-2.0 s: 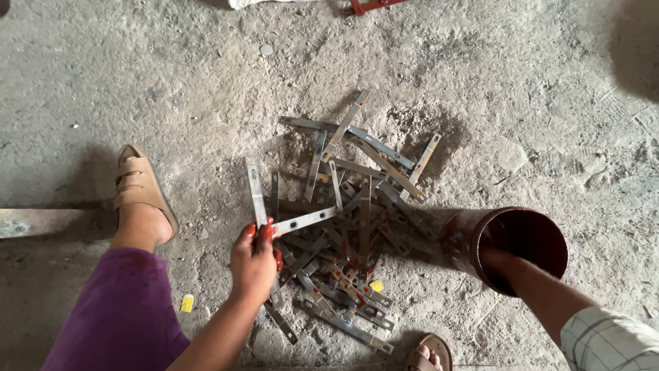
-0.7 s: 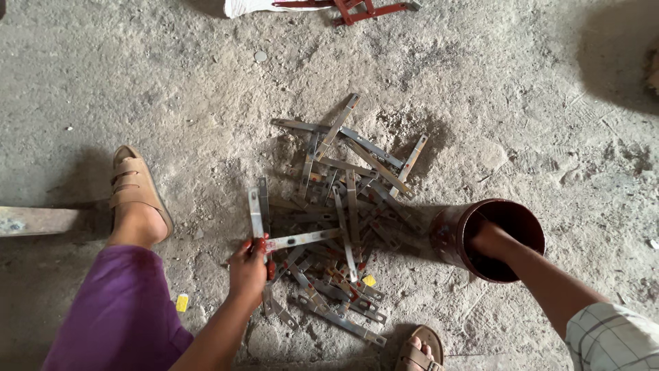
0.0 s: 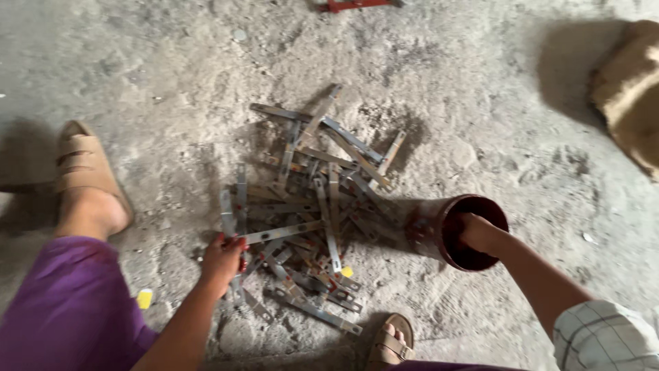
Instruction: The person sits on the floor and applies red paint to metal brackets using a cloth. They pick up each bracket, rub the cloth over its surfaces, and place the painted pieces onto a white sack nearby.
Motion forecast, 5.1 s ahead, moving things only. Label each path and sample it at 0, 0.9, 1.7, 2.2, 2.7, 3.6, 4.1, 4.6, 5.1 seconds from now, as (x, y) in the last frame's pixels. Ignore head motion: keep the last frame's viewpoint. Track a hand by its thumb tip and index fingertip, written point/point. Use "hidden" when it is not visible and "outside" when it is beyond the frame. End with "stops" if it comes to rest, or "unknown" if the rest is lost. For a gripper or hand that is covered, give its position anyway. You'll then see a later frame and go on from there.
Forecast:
red paint-soaked cloth: hidden (484, 224) (500, 236) (510, 217) (340, 243) (354, 262) (278, 237) (325, 216) (267, 242)
H-shaped metal bracket: (283, 232) (285, 231) (285, 228) (287, 229) (288, 234) (289, 230) (296, 226) (285, 229) (290, 228)
left hand: (243, 239)/(239, 240) (246, 243)/(244, 243) (247, 241)/(243, 242) (250, 242)/(245, 245) (251, 250)/(247, 245) (255, 241)/(246, 239) (255, 237)/(261, 229) (250, 240)/(259, 235) (258, 247)/(269, 235)
right hand: (461, 235)/(453, 228) (480, 226)/(475, 226) (495, 239)/(479, 226) (511, 211)/(505, 196) (345, 247)/(338, 232) (354, 266)/(346, 264) (280, 241)/(268, 232) (318, 219)/(320, 212) (267, 246)/(256, 234)

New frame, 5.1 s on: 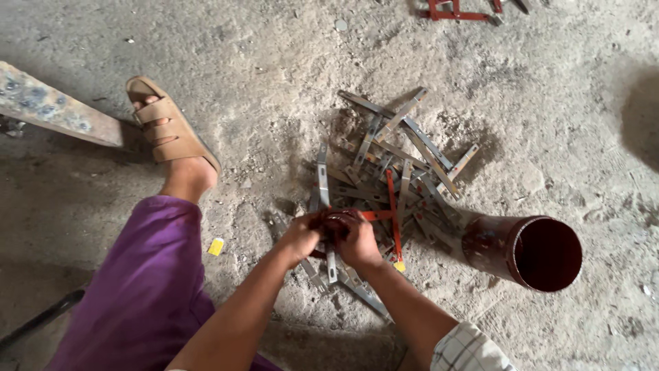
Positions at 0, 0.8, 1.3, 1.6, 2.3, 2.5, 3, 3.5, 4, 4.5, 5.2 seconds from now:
red paint-soaked cloth: (338, 225) (341, 283) (495, 238) (451, 230) (364, 290) (386, 233) (334, 166) (363, 225) (350, 227) (401, 220) (388, 220)
H-shaped metal bracket: (360, 216) (358, 219) (393, 233) (365, 237) (367, 221) (368, 218) (356, 229) (357, 225) (350, 226) (353, 226) (344, 222)
left hand: (328, 228)/(337, 219) (321, 221)/(327, 212) (354, 234)/(373, 225) (326, 219)/(317, 189) (329, 221)/(332, 203) (330, 226)/(333, 201) (329, 239)/(321, 208) (315, 221)/(320, 212) (307, 236)/(307, 219) (313, 232)/(304, 222) (307, 230)/(298, 218)
right hand: (336, 228)/(330, 215) (343, 295)/(327, 293) (496, 231)/(493, 221) (446, 232)/(446, 222) (364, 303)/(356, 295) (375, 245)/(374, 237) (331, 169)/(333, 156) (361, 230)/(356, 220) (346, 235)/(339, 227) (403, 222)/(400, 209) (389, 222)/(388, 209)

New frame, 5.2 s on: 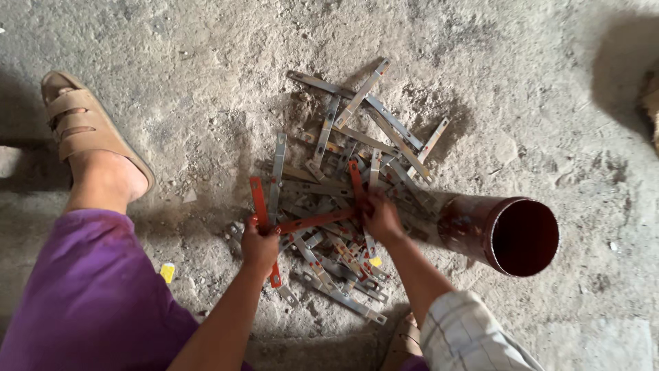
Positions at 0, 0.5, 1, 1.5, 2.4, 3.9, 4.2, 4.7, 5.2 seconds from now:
red paint-soaked cloth: (364, 209) (373, 225) (456, 225) outside (377, 206) (310, 219) (351, 202) (312, 220) (297, 207)
H-shaped metal bracket: (315, 220) (320, 218) (333, 246) outside hidden hidden hidden hidden hidden
H-shaped metal bracket: (321, 189) (321, 189) hidden hidden (328, 183) (334, 202) (317, 209) (333, 203) (329, 207)
left hand: (278, 230)/(267, 218) (279, 223)/(267, 211) (282, 217)/(293, 224) (465, 89)/(452, 72) (290, 181)/(274, 176) (292, 218)/(290, 207) (284, 221)/(281, 215) (287, 220)/(294, 212) (288, 209)/(300, 207)
right hand: (365, 211)/(363, 198) (370, 235)/(365, 222) (447, 238)/(445, 217) outside (379, 214)/(381, 204) (310, 223)/(302, 213) (344, 208)/(339, 197) (308, 223)/(301, 212) (294, 206)/(291, 189)

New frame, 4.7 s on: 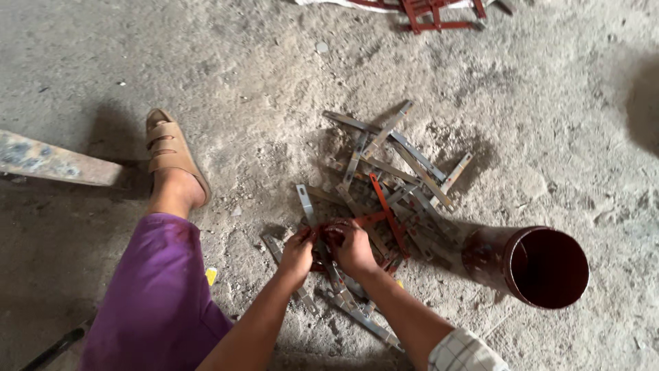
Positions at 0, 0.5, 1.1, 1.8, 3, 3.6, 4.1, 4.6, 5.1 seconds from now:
red paint-soaked cloth: (335, 236) (322, 222) (315, 216) (317, 234) (494, 231) (354, 238) (340, 281) (382, 216) (377, 219)
H-shaped metal bracket: (355, 223) (349, 225) (352, 227) (343, 217) (371, 219) (349, 214) (346, 216) (344, 216) (341, 218)
left hand: (313, 236)/(320, 229) (314, 225)/(325, 224) (303, 204)/(330, 216) (286, 198)/(313, 201) (330, 245)/(346, 253) (310, 213)/(319, 218) (313, 218)/(315, 216) (311, 221)/(318, 217) (308, 220)/(309, 211)
right hand: (331, 238)/(326, 228) (319, 221)/(317, 206) (316, 216)/(311, 204) (323, 244)/(311, 237) (505, 218)/(500, 214) (352, 246)/(345, 237) (335, 292)/(329, 288) (378, 207)/(374, 202) (374, 205)/(366, 201)

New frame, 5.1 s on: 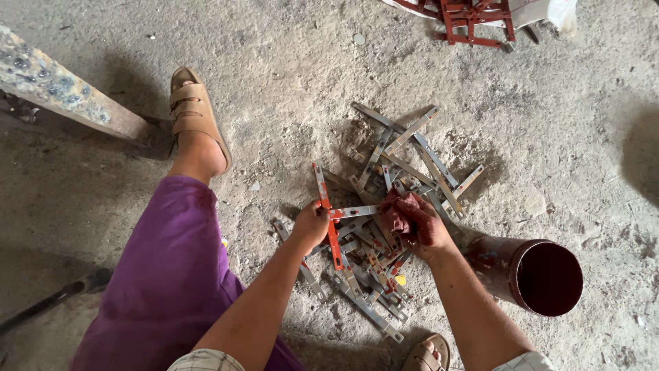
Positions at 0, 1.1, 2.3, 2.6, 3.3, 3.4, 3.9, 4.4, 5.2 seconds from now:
red paint-soaked cloth: (404, 215) (383, 231) (409, 213) (354, 212) (345, 193) (344, 168) (365, 232) (342, 224) (395, 202)
H-shaped metal bracket: (358, 211) (369, 206) (366, 203) (371, 211) (376, 213) (368, 215) (363, 219) (363, 224) (348, 223)
left hand: (327, 209)/(327, 201) (362, 231)/(370, 221) (336, 208)/(328, 193) (344, 219)/(345, 213) (339, 231)/(342, 214) (341, 231)/(341, 211) (328, 212)/(333, 214) (320, 227)/(327, 223) (319, 225)/(314, 225)
right hand: (403, 202)/(394, 197) (382, 223)/(377, 215) (417, 208)/(408, 202) (354, 216)/(357, 202) (348, 196)/(342, 185) (348, 160)/(344, 163) (363, 229)/(359, 224) (341, 225)/(329, 216) (391, 195)/(392, 195)

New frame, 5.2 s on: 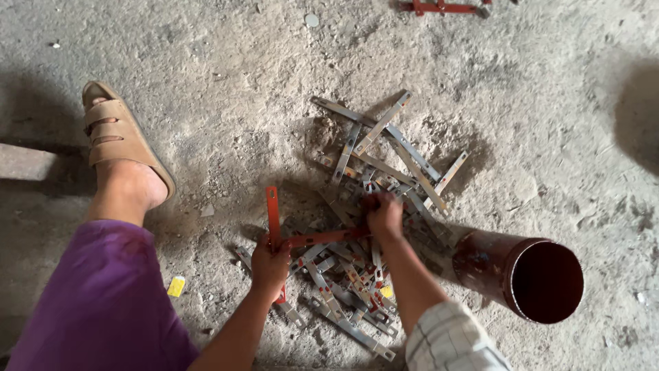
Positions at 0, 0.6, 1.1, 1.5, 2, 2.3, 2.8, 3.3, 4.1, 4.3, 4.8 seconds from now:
red paint-soaked cloth: (373, 206) (381, 263) (365, 231) (384, 271) (443, 275) (501, 281) (621, 363) outside (444, 298) (432, 300) (435, 304)
H-shaped metal bracket: (323, 237) (324, 237) (319, 238) (322, 236) (329, 250) (363, 299) outside outside hidden hidden hidden
left hand: (290, 244)/(285, 244) (286, 245)/(281, 246) (284, 247)/(279, 245) (285, 243)/(278, 245) (285, 251)/(294, 252) (324, 277)/(334, 281) outside (296, 281)/(300, 278) (262, 299)/(256, 294) (273, 282)/(276, 272) (279, 289)/(272, 261)
right hand: (368, 200)/(369, 198) (380, 267)/(378, 259) (363, 230)/(363, 222) (377, 270)/(371, 267) (437, 275)/(446, 259) (518, 270)/(516, 256) (648, 349)/(625, 325) outside (449, 287)/(441, 270) (435, 291)/(431, 272) (438, 291)/(432, 275)

